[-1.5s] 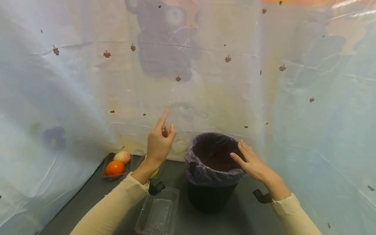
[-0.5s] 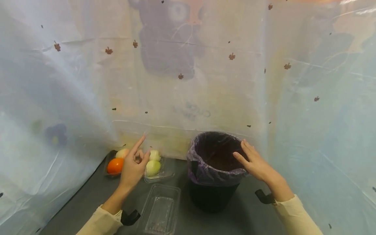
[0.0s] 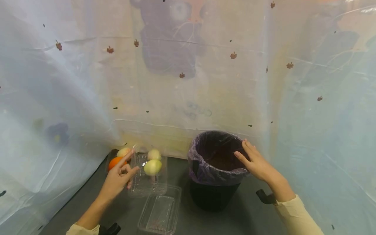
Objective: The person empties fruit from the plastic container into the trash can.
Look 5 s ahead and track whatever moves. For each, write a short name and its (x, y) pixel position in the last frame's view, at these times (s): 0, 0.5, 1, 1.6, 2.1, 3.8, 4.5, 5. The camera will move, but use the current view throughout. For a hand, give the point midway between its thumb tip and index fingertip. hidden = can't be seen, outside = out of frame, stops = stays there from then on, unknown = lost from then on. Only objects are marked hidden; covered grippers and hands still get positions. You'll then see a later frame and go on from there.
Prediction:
clear plastic container: (148, 171) (127, 193) (120, 205) (127, 206) stops
left hand: (132, 159) (115, 179) (109, 189) (110, 196) (115, 185) (140, 161) (140, 162) (143, 163)

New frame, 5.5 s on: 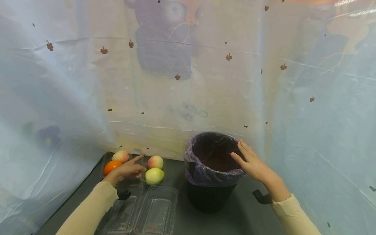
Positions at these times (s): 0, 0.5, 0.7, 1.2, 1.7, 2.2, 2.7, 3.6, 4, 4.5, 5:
clear plastic container: (153, 171) (153, 170) (153, 168) (151, 163) (153, 155) (158, 148) (166, 138) (176, 129) (177, 126) (181, 127) (185, 126)
yellow-green fruit: (154, 176) (154, 176) (154, 172) (152, 168) (154, 158) (160, 151) (169, 142) (178, 133) (180, 132) (183, 133) (186, 134)
pale peach: (155, 163) (155, 162) (154, 158) (152, 153) (154, 143) (158, 136) (165, 125) (174, 116) (177, 115) (181, 116) (184, 115)
left hand: (141, 163) (140, 161) (140, 158) (136, 153) (137, 144) (140, 137) (147, 126) (159, 115) (162, 113) (169, 113) (173, 113)

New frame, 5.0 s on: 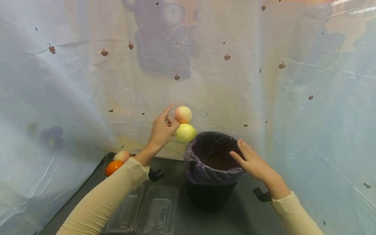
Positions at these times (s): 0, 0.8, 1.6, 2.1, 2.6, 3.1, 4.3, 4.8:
clear plastic container: (184, 125) (187, 125) (191, 124) (196, 124) (198, 125) (203, 125) (182, 128) (171, 134)
yellow-green fruit: (186, 133) (187, 133) (192, 134) (196, 134) (197, 134) (201, 136) hidden hidden
pale peach: (183, 115) (185, 114) (191, 113) (196, 115) (198, 114) (205, 117) (216, 165) (216, 165)
left hand: (172, 113) (179, 112) (185, 113) (189, 115) (191, 115) (196, 118) (168, 114) (155, 123)

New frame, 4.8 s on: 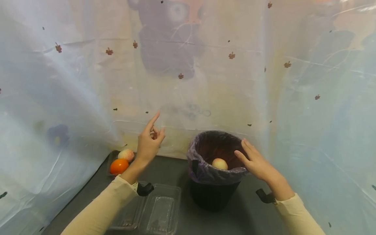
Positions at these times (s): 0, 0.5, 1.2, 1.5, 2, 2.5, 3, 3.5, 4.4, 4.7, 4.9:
clear plastic container: (175, 133) (163, 148) (162, 164) (162, 166) (159, 169) stops
left hand: (159, 122) (153, 139) (152, 152) (153, 154) (150, 159) (147, 160) (139, 162) (122, 161) (104, 162) (106, 162) (108, 163)

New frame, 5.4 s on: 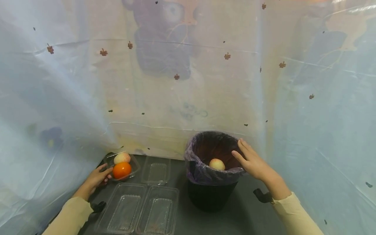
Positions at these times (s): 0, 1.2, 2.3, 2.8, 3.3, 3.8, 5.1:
clear plastic container: (122, 168) (119, 166) (143, 153) (150, 143) (158, 136) (164, 132) (182, 126)
orange fruit: (122, 170) (114, 166) (140, 153) (148, 143) (157, 138) (163, 134) (183, 132)
pale peach: (122, 159) (116, 154) (144, 139) (152, 129) (160, 122) (165, 118) (182, 115)
left hand: (104, 166) (96, 162) (123, 143) (132, 132) (140, 125) (148, 119) (171, 113)

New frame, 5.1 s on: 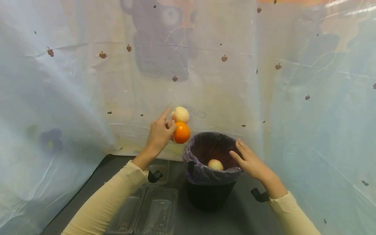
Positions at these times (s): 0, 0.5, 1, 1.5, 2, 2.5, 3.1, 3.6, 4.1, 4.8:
clear plastic container: (180, 127) (186, 126) (193, 124) (196, 124) (200, 124) (189, 128) (171, 130) (158, 138) (140, 147) (128, 161)
orange fruit: (182, 133) (186, 132) (191, 132) (194, 133) (196, 134) (208, 148) (224, 166) stops
pale peach: (180, 116) (185, 113) (193, 113) (197, 113) (202, 115) (206, 161) stops
left hand: (169, 114) (176, 114) (185, 115) (187, 117) (189, 119) (178, 116) (154, 118) (141, 128) (125, 138) (113, 150)

